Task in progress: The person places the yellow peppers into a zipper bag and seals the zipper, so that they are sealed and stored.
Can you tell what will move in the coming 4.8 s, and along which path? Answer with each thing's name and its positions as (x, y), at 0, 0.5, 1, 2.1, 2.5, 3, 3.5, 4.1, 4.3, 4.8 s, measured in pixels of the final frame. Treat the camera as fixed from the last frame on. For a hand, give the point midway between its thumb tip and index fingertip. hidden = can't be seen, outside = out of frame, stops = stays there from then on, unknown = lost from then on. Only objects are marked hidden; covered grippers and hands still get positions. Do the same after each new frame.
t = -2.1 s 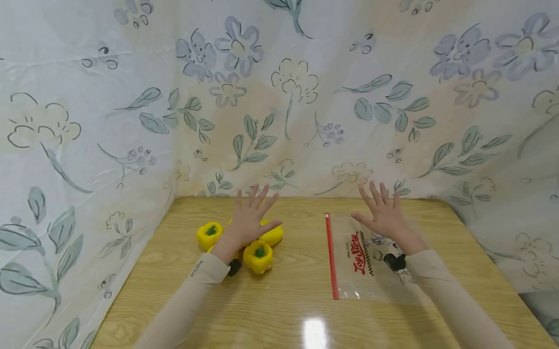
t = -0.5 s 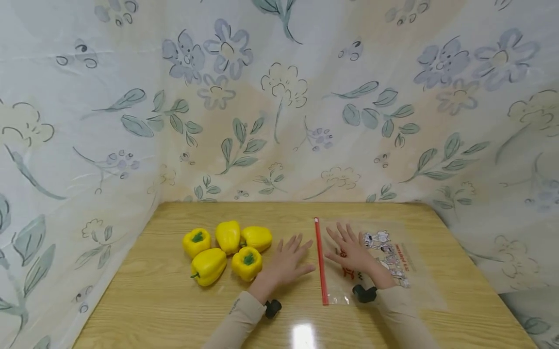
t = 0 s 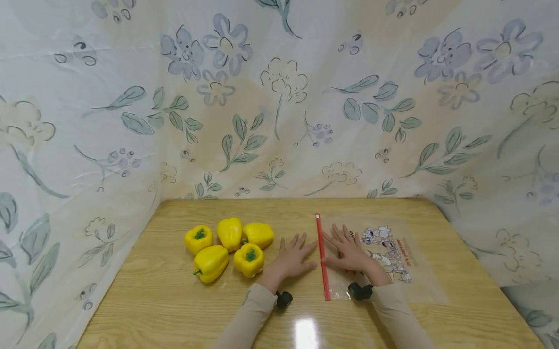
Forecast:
right hand: (325, 246) (326, 249) (326, 249) (328, 249) (329, 245) (332, 237) (334, 236) (333, 233) stops

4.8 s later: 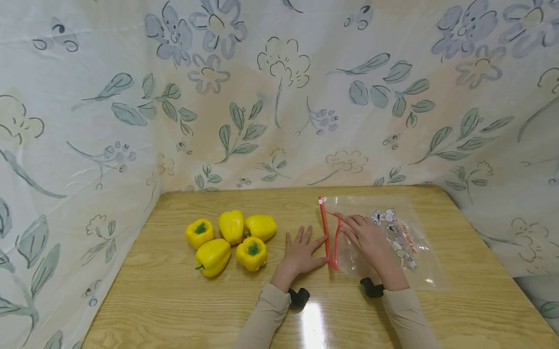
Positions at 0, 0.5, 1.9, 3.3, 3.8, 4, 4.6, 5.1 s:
yellow bell pepper: (252, 253) (252, 253) hidden (254, 257) (257, 252) (259, 251) (275, 247) (293, 243)

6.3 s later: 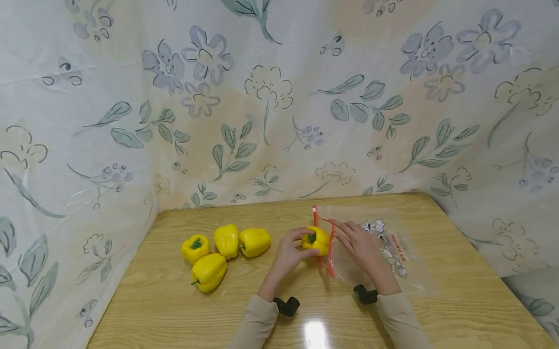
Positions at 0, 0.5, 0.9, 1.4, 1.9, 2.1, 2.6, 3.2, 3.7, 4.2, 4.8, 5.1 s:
yellow bell pepper: (316, 241) (320, 240) (323, 238) (324, 236) (323, 234) (324, 233) (334, 233) (346, 229) stops
left hand: (318, 242) (324, 242) (326, 242) (327, 238) (327, 236) (328, 235) (331, 236) (332, 236) (330, 241) (328, 245) (327, 245) (322, 247)
right hand: (334, 229) (331, 231) (331, 232) (330, 233) (330, 232) (330, 232) (329, 233) (329, 233) (327, 236) (323, 242) stops

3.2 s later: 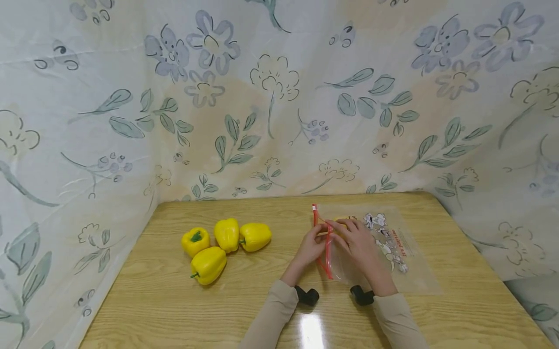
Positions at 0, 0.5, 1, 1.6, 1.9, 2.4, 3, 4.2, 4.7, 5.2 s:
left hand: (334, 234) (332, 238) (330, 242) (329, 242) (324, 244) (308, 254) (290, 259) (263, 237) (256, 235) (254, 237)
right hand: (331, 230) (329, 233) (324, 239) stops

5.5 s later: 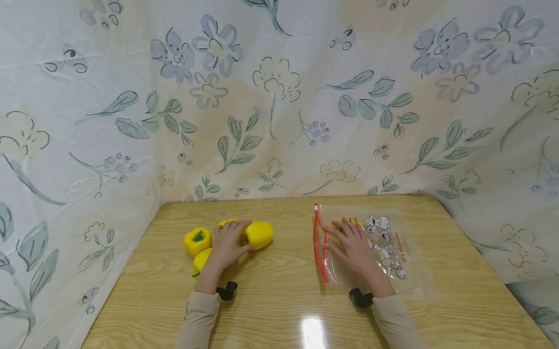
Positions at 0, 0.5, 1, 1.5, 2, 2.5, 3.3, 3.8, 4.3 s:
yellow bell pepper: (259, 235) (268, 232) (285, 237) (301, 244) (311, 246) (318, 252) (323, 254) (329, 256) (333, 256)
left hand: (255, 234) (264, 232) (280, 238) (297, 243) (309, 246) (318, 251) (312, 249) (318, 253) (322, 252)

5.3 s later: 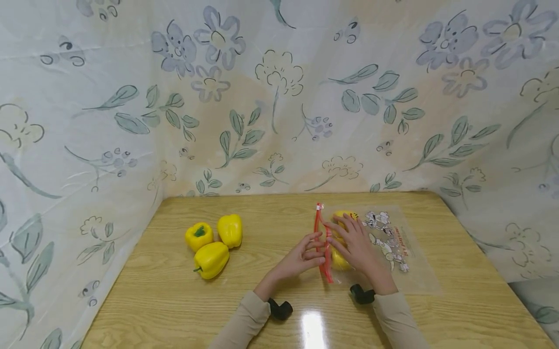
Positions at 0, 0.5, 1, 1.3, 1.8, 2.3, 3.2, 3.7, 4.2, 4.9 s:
left hand: (325, 247) (328, 249) (328, 248) (329, 250) (314, 250) (291, 241) (256, 230) (242, 226) (232, 225) (233, 226)

